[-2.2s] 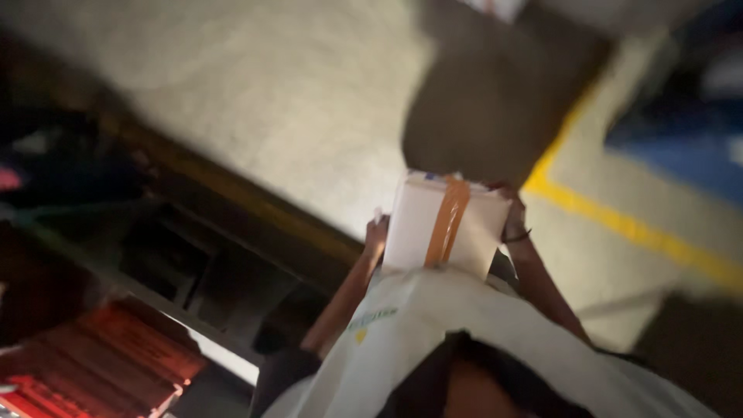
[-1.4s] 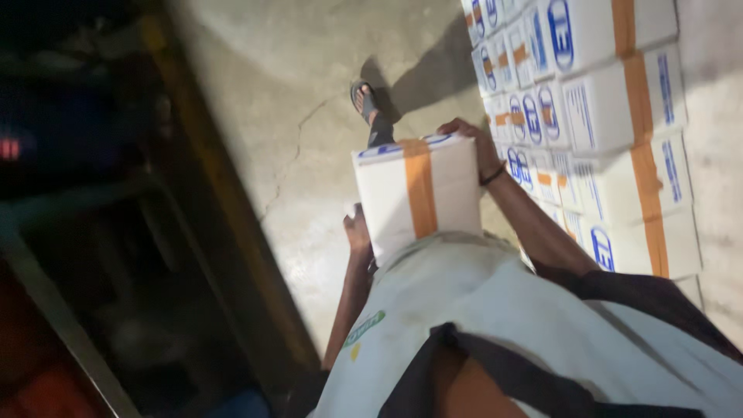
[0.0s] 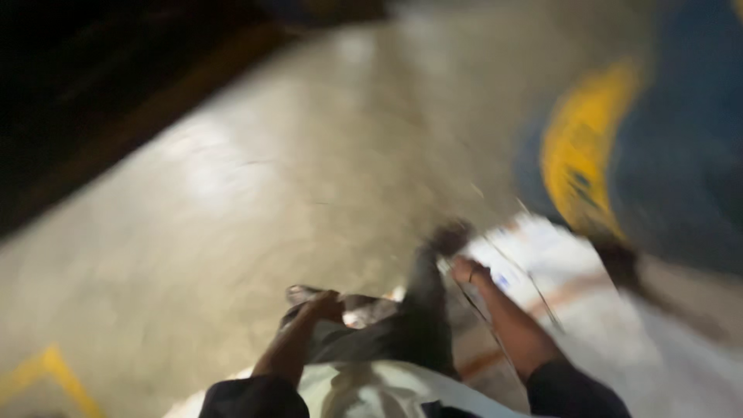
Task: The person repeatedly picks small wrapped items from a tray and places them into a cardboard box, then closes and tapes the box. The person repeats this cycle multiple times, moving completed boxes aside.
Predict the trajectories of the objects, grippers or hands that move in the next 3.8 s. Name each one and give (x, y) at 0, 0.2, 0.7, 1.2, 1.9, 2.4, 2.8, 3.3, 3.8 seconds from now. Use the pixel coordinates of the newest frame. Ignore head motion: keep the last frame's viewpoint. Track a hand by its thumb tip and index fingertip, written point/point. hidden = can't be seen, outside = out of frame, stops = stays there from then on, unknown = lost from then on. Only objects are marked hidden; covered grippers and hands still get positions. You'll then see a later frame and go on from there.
bundle of small plastic bags: (302, 318) (211, 344) outside (13, 415) outside outside outside outside outside
left hand: (354, 302)/(353, 303) (230, 341)/(229, 345) (146, 409)/(158, 411) (2, 399)/(19, 398) outside outside outside outside outside
right hand: (439, 270)/(447, 262) (284, 277)/(294, 270) (157, 253)/(169, 249) outside outside outside outside outside outside

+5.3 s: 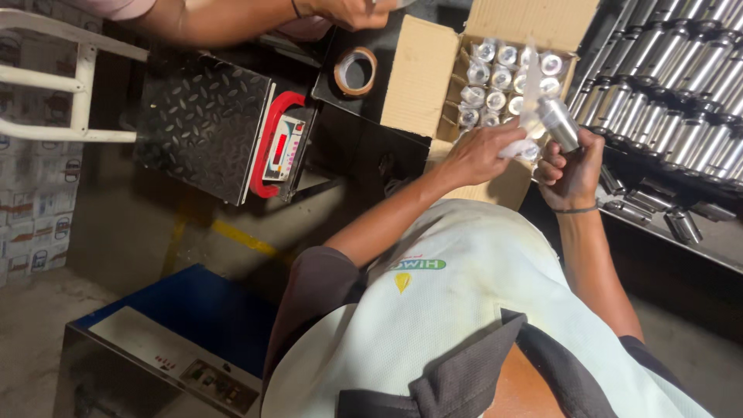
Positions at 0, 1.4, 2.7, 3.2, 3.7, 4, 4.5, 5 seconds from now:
bundle of small plastic bags: (517, 147) (420, 153) (464, 133) (472, 136) (494, 137) (525, 150) (408, 165) (436, 149)
shiny steel cylinder: hidden hidden hidden hidden hidden (541, 166) (442, 113) hidden
left hand: (514, 148)/(525, 129) (429, 133)/(440, 128) (483, 132)/(478, 127) (493, 137)/(488, 129) (514, 139)/(507, 133) (530, 150)/(539, 148) (417, 138)/(417, 145) (428, 128)/(440, 120)
right hand: (571, 139)/(550, 152) (454, 134)/(458, 125) (643, 194)/(679, 189) unknown

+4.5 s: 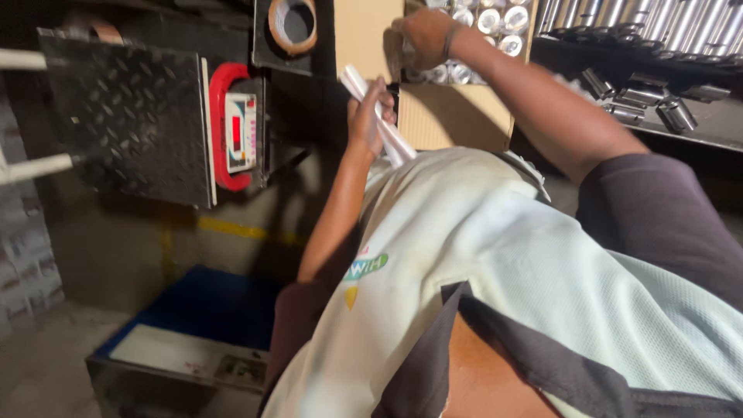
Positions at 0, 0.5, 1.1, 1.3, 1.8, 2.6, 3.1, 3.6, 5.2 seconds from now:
bundle of small plastic bags: (376, 114) (402, 88) (415, 50) (437, 52) (408, 89) (417, 93) (430, 56) (421, 53) (455, 55)
shiny steel cylinder: hidden hidden hidden (619, 21) (445, 85) hidden hidden hidden hidden
left hand: (379, 81)/(381, 88) (389, 66)/(400, 53) (433, 56)/(418, 66) (457, 51)/(445, 59) (414, 56)/(421, 61) (407, 59)/(411, 43) (462, 41)/(456, 42) (438, 56)/(426, 56) (475, 49)/(467, 43)
right hand: (409, 53)/(407, 41) (414, 71)/(421, 57) (591, 40)/(641, 18) (596, 21)/(604, 29) (457, 73)/(448, 61) (434, 53)/(433, 39) (498, 65)/(506, 61) (595, 45)/(682, 3) outside/(636, 1)

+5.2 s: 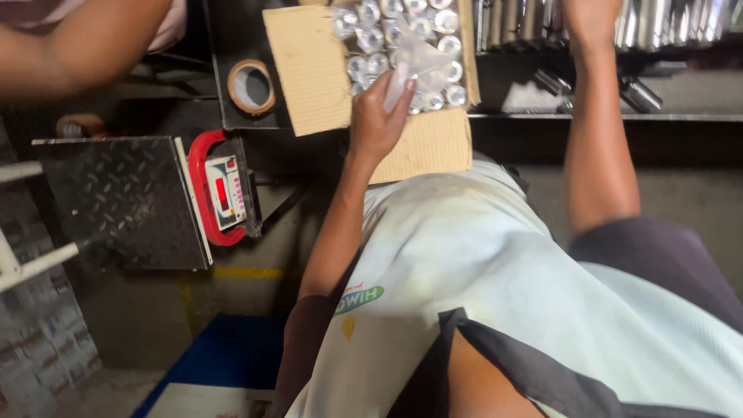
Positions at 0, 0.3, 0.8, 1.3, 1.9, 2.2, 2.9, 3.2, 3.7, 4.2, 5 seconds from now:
white cardboard box with brown inner flaps: (389, 70) (389, 70) (389, 70) (389, 70) (379, 108) (372, 106) (380, 115) (379, 114) (377, 114) (380, 114) (374, 109)
bundle of small plastic bags: (396, 88) (425, 106) (346, 158) (359, 162) (320, 115) (282, 93) (349, 110) (351, 111) (362, 109) (363, 111) (359, 152)
shiny steel cylinder: hidden (437, 90) (356, 49) hidden hidden hidden hidden hidden hidden hidden hidden
left hand: (411, 80)/(405, 75) (423, 98)/(427, 92) (338, 126)/(346, 140) (370, 166)/(359, 157) (342, 127)/(320, 106) (320, 110)/(249, 70) (369, 101)/(368, 62) (369, 104)/(368, 63) (383, 101)/(378, 59) (385, 100)/(380, 59) (404, 126)/(402, 91)
right hand: outside/(562, 1) (458, 105)/(450, 88) (360, 56)/(362, 43) (425, 97)/(419, 55) (443, 129)/(456, 122) (413, 101)/(428, 66) (529, 61)/(584, 27) (503, 74)/(543, 51) unknown

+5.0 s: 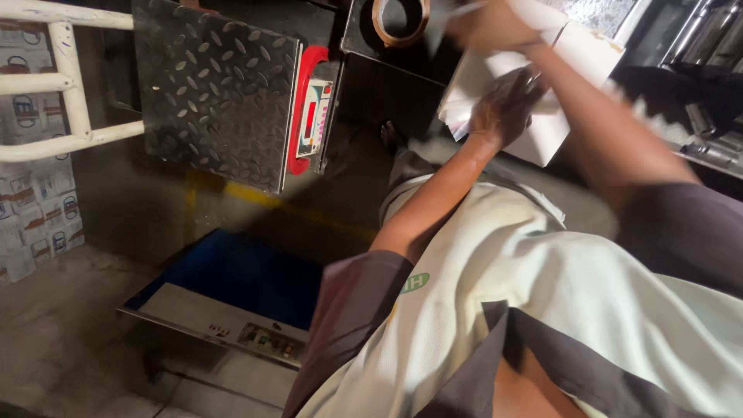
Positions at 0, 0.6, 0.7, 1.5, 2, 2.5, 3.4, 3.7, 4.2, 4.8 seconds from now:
roll of brown packing tape: (401, 17) (552, 69) (553, 70) (556, 81) (554, 79) (549, 70) (531, 57) (461, 157) (460, 146) (448, 147)
bundle of small plastic bags: (467, 118) (456, 110) (456, 111) (453, 121) (454, 124) (449, 114) (479, 101) (440, 160) (449, 159) (397, 148)
left hand: (528, 108)/(549, 71) (525, 108)/(517, 81) (527, 106)/(515, 91) (524, 116)/(534, 78) (519, 129)/(530, 81) (512, 115)/(509, 95) (530, 87)/(494, 56) (493, 138)/(468, 120) (480, 143)/(469, 141) (405, 152)/(401, 141)
right hand: (433, 52)/(427, 23) (653, 40)/(641, 30) outside (558, 87)/(577, 56) (570, 73)/(569, 54) (563, 70)/(573, 47) outside (481, 16)/(508, 9) (469, 147)/(464, 139) (436, 136)/(442, 134)

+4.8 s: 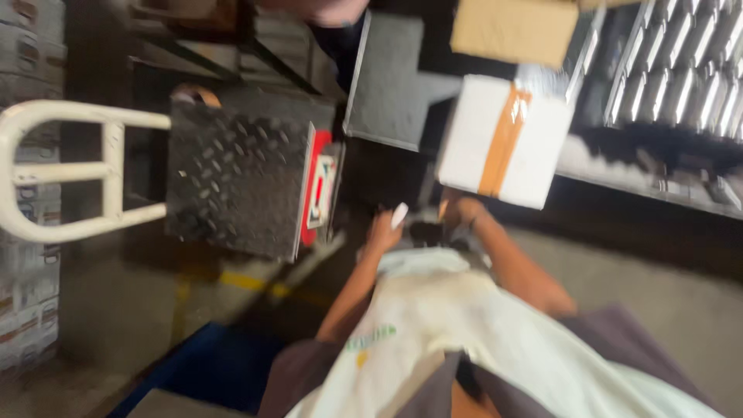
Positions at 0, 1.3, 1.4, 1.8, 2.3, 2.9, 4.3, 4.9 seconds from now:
white cardboard box with brown inner flaps: (505, 142) (265, 166) (262, 159) (251, 155) (302, 189) (609, 411) outside outside
roll of brown packing tape: (447, 209) (361, 147) (361, 147) (361, 147) hidden hidden hidden hidden
bundle of small plastic bags: (398, 216) (254, 237) (273, 243) (192, 211) (350, 233) (648, 361) outside outside
left hand: (406, 219)/(401, 210) (254, 238)/(263, 231) (269, 244)/(279, 238) (198, 207)/(211, 203) (327, 237)/(336, 228) (642, 374)/(623, 368) outside outside
right hand: (434, 202)/(438, 199) (244, 90)/(241, 91) (257, 77)/(254, 78) (219, 75)/(219, 97) (231, 174)/(234, 185) outside outside outside

